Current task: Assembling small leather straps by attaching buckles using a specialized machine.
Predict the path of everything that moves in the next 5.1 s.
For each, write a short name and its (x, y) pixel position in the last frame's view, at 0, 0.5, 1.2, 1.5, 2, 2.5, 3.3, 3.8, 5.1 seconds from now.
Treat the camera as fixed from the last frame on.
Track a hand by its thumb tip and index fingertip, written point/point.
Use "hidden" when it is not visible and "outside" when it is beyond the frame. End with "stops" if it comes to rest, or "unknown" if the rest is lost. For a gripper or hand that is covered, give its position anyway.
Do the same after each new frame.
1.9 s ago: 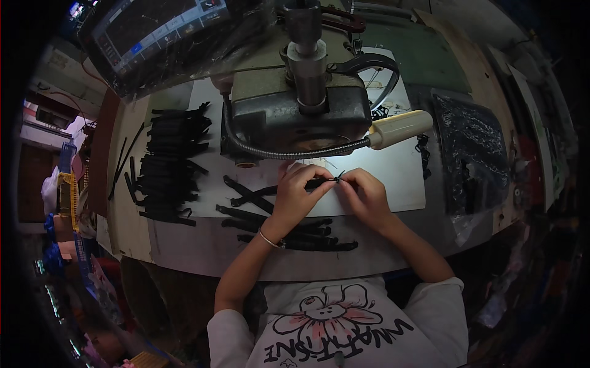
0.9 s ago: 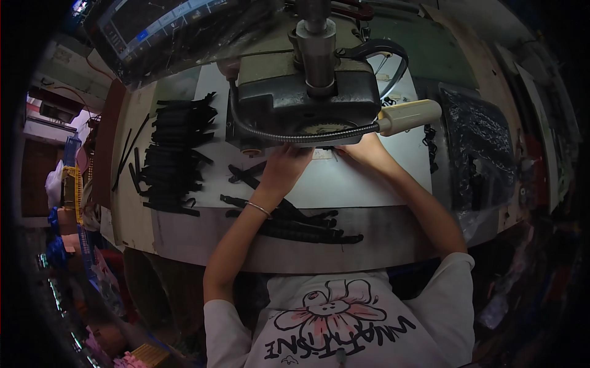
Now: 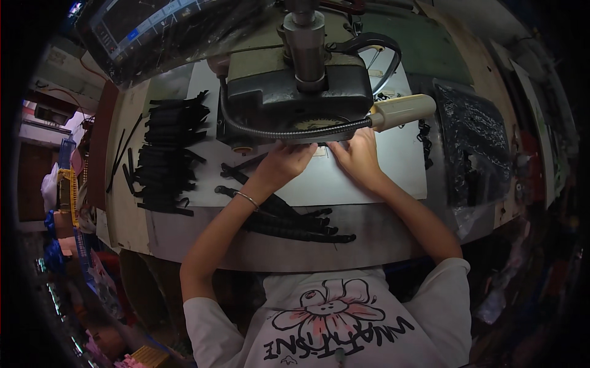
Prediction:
black padded leather strap: (258, 160) (256, 157) (255, 152) (259, 151) (266, 150) (266, 150) (282, 186) (273, 182) (264, 183)
black padded leather strap: hidden hidden hidden hidden hidden hidden (166, 212) (168, 211) (279, 161)
small black buckle: hidden hidden hidden hidden hidden (326, 146) (335, 201) hidden (336, 209)
left hand: (302, 155)/(313, 143) (298, 156)/(312, 144) (297, 161)/(309, 143) (296, 163)/(312, 142) (300, 166)/(309, 147) (307, 157)/(311, 145) (283, 200)/(278, 197) (175, 221)/(169, 213) (318, 170)/(310, 163)
right hand: (331, 143)/(336, 138) (329, 147)/(338, 148) (330, 149)/(333, 141) (331, 150)/(339, 147) (332, 151)/(337, 138) (330, 149)/(335, 144) (349, 199)/(342, 195) (301, 237)/(279, 214) (373, 139)/(377, 135)

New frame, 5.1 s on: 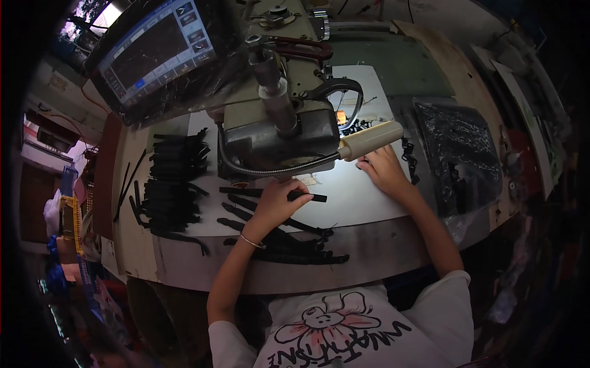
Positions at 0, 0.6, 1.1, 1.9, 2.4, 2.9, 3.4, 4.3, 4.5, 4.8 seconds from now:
black padded leather strap: (274, 193) (265, 195) (260, 196) (261, 197) (260, 196) (259, 195) (260, 188) stops
small black buckle: hidden (335, 188) (323, 183) (320, 188) (318, 188) (319, 194) (315, 173) (316, 172) (316, 172) hidden
left hand: (310, 198)/(303, 193) (315, 190)/(309, 186) (312, 191)/(307, 190) (315, 195)/(312, 191) (313, 195)/(307, 187) (311, 201)/(307, 191) (295, 182)/(301, 172) (300, 177)/(306, 170) (301, 179)/(306, 171) (296, 183)/(311, 172)
right hand: (359, 165)/(363, 161) (333, 183)/(334, 186) (325, 188)/(329, 187) (323, 196)/(324, 192) (324, 192)/(324, 187) (319, 199)/(319, 193) (319, 172)/(325, 171) (319, 168)/(320, 156) (319, 168)/(320, 157) (323, 171)/(329, 161)

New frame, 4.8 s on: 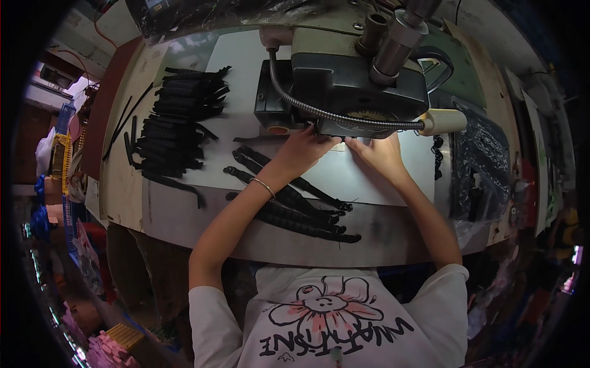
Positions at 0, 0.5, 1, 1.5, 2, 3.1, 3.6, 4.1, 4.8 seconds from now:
black padded leather strap: (281, 139) (280, 141) (285, 141) (282, 139) (284, 136) (271, 135) (303, 164) (316, 160) (311, 158)
left hand: (318, 145)/(337, 137) (319, 149)/(334, 141) (319, 159)/(329, 139) (310, 160)/(332, 140) (310, 160)/(328, 140) (272, 211)/(280, 217) (234, 161)/(233, 159) (267, 145)/(264, 136) (359, 145)/(355, 166)
right hand: (349, 139)/(358, 131) (351, 144)/(347, 137) (351, 145)/(349, 139) (349, 147)/(349, 141) (348, 147)/(350, 138) (246, 131)/(251, 125) (343, 172)/(347, 168) (389, 125)/(394, 119) (368, 165)/(372, 159)

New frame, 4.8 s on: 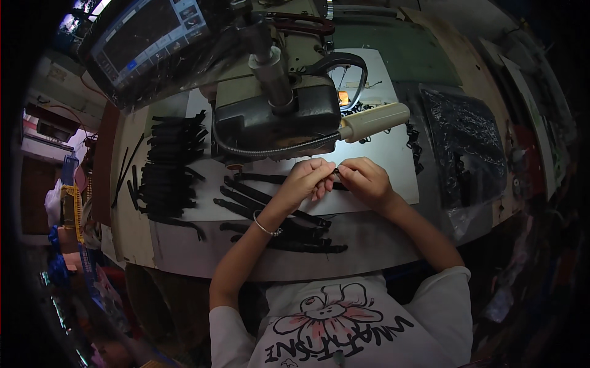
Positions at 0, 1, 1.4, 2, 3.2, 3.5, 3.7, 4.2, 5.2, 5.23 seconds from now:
black padded leather strap: (283, 180) (283, 180) (288, 180) (284, 180) (263, 176) (258, 171) stops
small black buckle: (237, 177) (237, 177) (237, 177) (236, 177) (222, 173) stops
small black buckle: (336, 171) (349, 205) (354, 180) (342, 180) (316, 183) (318, 158) stops
left hand: (328, 159)/(330, 179) (338, 199)/(331, 195) (339, 183)/(334, 180) (337, 185)/(333, 182) (310, 189)/(309, 178) (299, 168)/(301, 155) (292, 166)/(299, 153) (296, 167)/(307, 156) stops
right hand: (342, 176)/(343, 169) (353, 207)/(352, 206) (354, 187)/(362, 186) (343, 189)/(349, 188) (319, 186)/(321, 184) (317, 154)/(320, 153) (317, 152)/(322, 150) (316, 151)/(321, 149) (324, 156)/(326, 145) (324, 155)/(325, 146)

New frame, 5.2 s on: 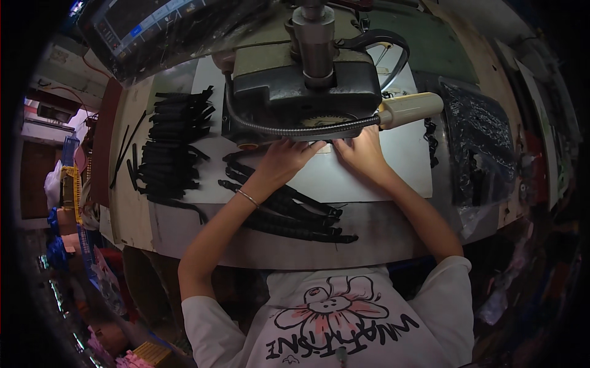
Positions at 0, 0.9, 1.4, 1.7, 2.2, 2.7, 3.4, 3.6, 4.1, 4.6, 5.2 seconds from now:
black padded leather strap: (267, 150) (272, 148) (270, 145) (271, 146) (269, 148) (280, 153) (288, 171) (289, 171) (292, 167) stops
small black buckle: (226, 158) (224, 157) (224, 151) (225, 148) (224, 150) (226, 144) hidden hidden hidden hidden hidden
small black buckle: (330, 142) hidden hidden hidden hidden (332, 159) (340, 186) (345, 186) (356, 182) (350, 179) (350, 174)
left hand: (304, 153)/(321, 141) (307, 164)/(320, 143) (306, 164)/(315, 140) (307, 163)/(314, 140) (300, 161)/(314, 144) (317, 165)/(314, 154) (268, 169)/(264, 155) (244, 160)/(238, 151) (232, 156)/(233, 147) (221, 159)/(229, 150) (268, 182)/(267, 153)
right hand: (336, 139)/(339, 131) (336, 146)/(336, 141) (337, 144)/(333, 134) (338, 145)/(333, 137) (339, 143)/(339, 135) (333, 154)/(330, 161) (347, 190)/(342, 185) (347, 191)/(343, 181) (360, 186)/(360, 179) (364, 182)/(362, 175) (350, 195)/(346, 188)

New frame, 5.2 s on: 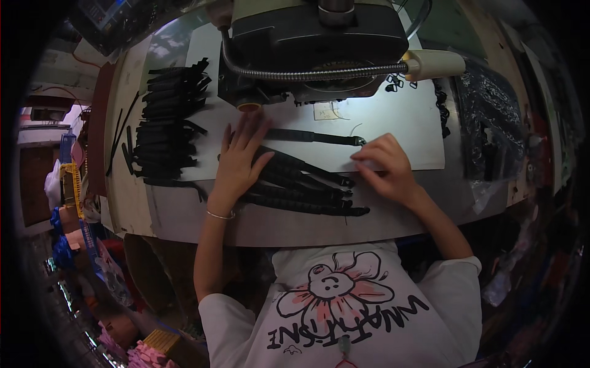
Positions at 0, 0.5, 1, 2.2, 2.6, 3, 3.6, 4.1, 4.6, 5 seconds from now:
black padded leather strap: (300, 136) (300, 136) (300, 136) (286, 135) (296, 140) (291, 140) stops
left hand: (273, 153)/(271, 122) (282, 173)/(286, 144) (255, 203)/(264, 192) (305, 210)/(289, 171) (224, 166)/(218, 155) (222, 161)/(218, 158) (220, 165)/(221, 159) stops
right hand: (362, 165)/(358, 157) (354, 197)/(356, 188) (360, 197)/(364, 186) (294, 163)/(282, 133) (368, 144)/(361, 138) (385, 152)/(380, 147) (327, 174)/(319, 164) (303, 187)/(291, 165) unknown

